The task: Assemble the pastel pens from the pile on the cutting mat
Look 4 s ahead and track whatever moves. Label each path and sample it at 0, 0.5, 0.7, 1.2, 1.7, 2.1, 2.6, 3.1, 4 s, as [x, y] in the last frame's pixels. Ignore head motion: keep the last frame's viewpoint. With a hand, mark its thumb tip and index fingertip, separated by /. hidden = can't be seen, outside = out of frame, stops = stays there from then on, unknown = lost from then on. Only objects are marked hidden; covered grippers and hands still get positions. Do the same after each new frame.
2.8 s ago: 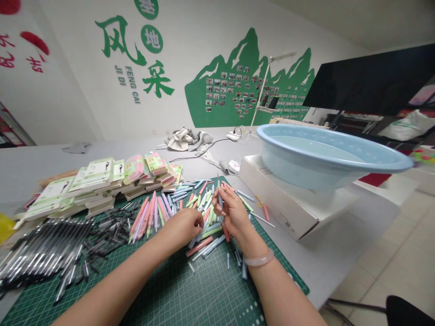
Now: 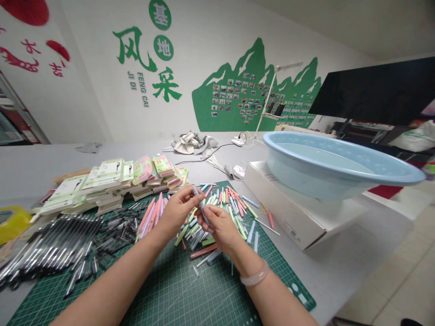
light blue pen front barrel: [205, 215] [205, 213] [205, 215] [207, 222] [205, 224] [205, 225] [205, 225] [203, 228] [193, 208]
light blue pen rear barrel: [197, 194] [199, 192] [199, 192] [201, 196] [200, 198] [198, 197] [197, 198] [197, 200] [181, 191]
left hand: [204, 197]/[206, 196] [204, 197]/[205, 192] [204, 198]/[203, 192] [203, 201]/[205, 195] [201, 202]/[204, 195] [200, 200]/[203, 195] [200, 201]/[203, 196] [200, 201]/[203, 197] [181, 189]/[182, 187]
right hand: [205, 208]/[199, 214] [206, 208]/[205, 210] [207, 207]/[202, 212] [203, 211]/[201, 214] [203, 211]/[198, 212] [203, 209]/[198, 215] [202, 210]/[196, 213] [200, 214]/[196, 217] [200, 217]/[192, 208]

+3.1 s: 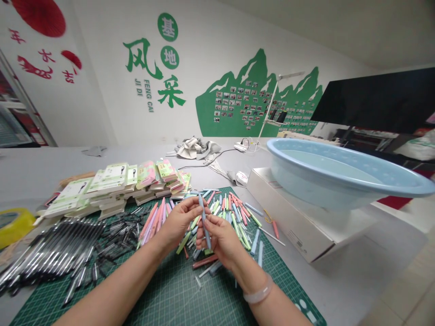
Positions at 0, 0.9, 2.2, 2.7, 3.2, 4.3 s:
light blue pen front barrel: [207, 236] [197, 215] [195, 214] [204, 236] [206, 237] [220, 235]
light blue pen rear barrel: [202, 206] [185, 197] [184, 193] [198, 205] [198, 208] [205, 206]
left hand: [205, 208]/[207, 204] [186, 195]/[186, 192] [185, 192]/[187, 188] [201, 206]/[203, 203] [199, 202]/[202, 204] [209, 208]/[211, 205]
right hand: [204, 221]/[200, 224] [205, 225]/[197, 215] [202, 231]/[197, 220] [204, 220]/[196, 224] [201, 225]/[203, 227] [213, 225]/[216, 225]

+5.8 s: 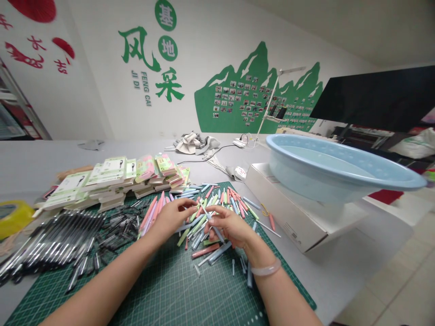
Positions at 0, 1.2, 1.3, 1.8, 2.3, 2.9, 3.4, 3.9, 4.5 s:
light blue pen front barrel: [217, 232] [219, 228] [219, 229] [206, 226] [204, 220] [217, 219] hidden hidden hidden
light blue pen front barrel: hidden hidden hidden hidden hidden hidden [233, 251] [228, 223] [215, 212]
thin white pen refill: [206, 213] [154, 266] [154, 265] hidden hidden hidden hidden hidden hidden
left hand: [198, 211]/[198, 208] [172, 245]/[166, 250] [174, 241]/[166, 246] [205, 216]/[207, 226] [204, 219]/[209, 222] [204, 218]/[203, 220] [206, 221]/[204, 224] [207, 222]/[207, 223] [196, 219]/[202, 214]
right hand: [209, 222]/[204, 210] [210, 224]/[207, 220] [209, 224]/[206, 221] [208, 226]/[208, 226] [214, 217]/[211, 215] [217, 222]/[214, 219] [235, 265]/[228, 261] [223, 235]/[221, 232] [211, 218]/[208, 220]

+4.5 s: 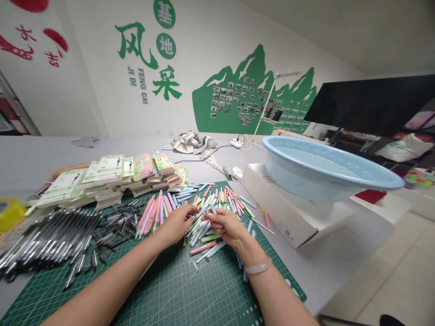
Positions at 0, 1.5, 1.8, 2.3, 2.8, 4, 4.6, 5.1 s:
light blue pen front barrel: [213, 210] [217, 208] [217, 209] [216, 209] [217, 208] [203, 211] [206, 211] [207, 215]
left hand: [195, 217]/[201, 212] [200, 209]/[203, 207] [199, 209]/[200, 209] [203, 216]/[204, 208] [201, 211]/[202, 209] [200, 209]/[201, 206] [192, 207]/[195, 196] [157, 246]/[158, 248]
right hand: [209, 215]/[207, 217] [210, 215]/[210, 210] [209, 216]/[209, 212] [208, 214]/[208, 214] [208, 213]/[210, 214] [205, 213]/[201, 210] stops

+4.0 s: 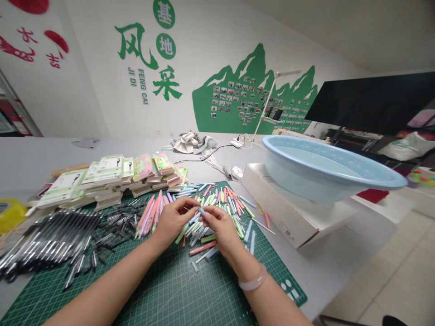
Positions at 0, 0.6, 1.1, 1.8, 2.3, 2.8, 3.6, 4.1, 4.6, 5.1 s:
light blue pen rear barrel: hidden hidden hidden hidden hidden hidden hidden hidden [190, 193] [196, 180]
light blue pen front barrel: [203, 212] [205, 212] [206, 216] [202, 214] [202, 214] [204, 223] [204, 224] [213, 218] [211, 218] [211, 221]
thin white pen refill: [152, 261] [152, 261] [149, 256] [187, 192] [195, 198] [197, 200] [199, 202] [211, 197] [207, 201] [204, 199]
left hand: [199, 209]/[200, 206] [191, 208]/[194, 197] [156, 247]/[157, 249] [189, 186]/[185, 188] [198, 197]/[197, 197] [199, 197]/[199, 199] [202, 200]/[200, 202] [186, 218]/[184, 219] [191, 193]/[189, 196] [197, 178]/[196, 180]
right hand: [204, 214]/[200, 210] [207, 211]/[204, 208] [206, 212]/[203, 209] [204, 215]/[201, 211] [204, 216]/[201, 210] [204, 215]/[200, 212] [204, 216]/[201, 213] [213, 208]/[210, 210] [211, 210]/[208, 212] [209, 212]/[205, 214]

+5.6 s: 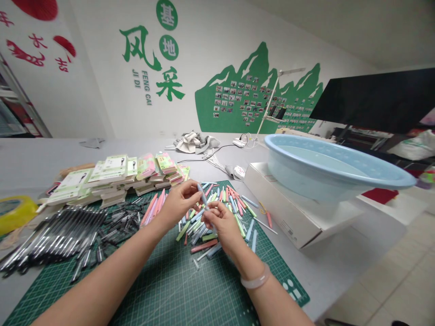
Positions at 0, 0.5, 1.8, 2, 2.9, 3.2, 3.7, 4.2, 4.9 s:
light blue pen rear barrel: [202, 194] [200, 195] [199, 195] [200, 195] [199, 196] [200, 197] [201, 196] [195, 204] [188, 200]
light blue pen front barrel: [209, 215] [206, 215] [207, 215] [208, 216] [206, 217] [207, 219] [207, 225] [194, 232] [190, 237]
left hand: [204, 195]/[203, 194] [202, 199]/[201, 196] [200, 195]/[204, 193] [201, 198]/[204, 194] [201, 199]/[206, 195] [201, 200]/[206, 196] [206, 204]/[208, 198] [199, 214]/[200, 211] [193, 211]/[192, 211]
right hand: [206, 212]/[207, 209] [202, 217]/[205, 216] [207, 211]/[204, 208] [207, 210]/[207, 209] [206, 210]/[205, 212] [207, 210]/[203, 213] [206, 212]/[202, 208] [192, 228]/[193, 222] [191, 227]/[186, 228]

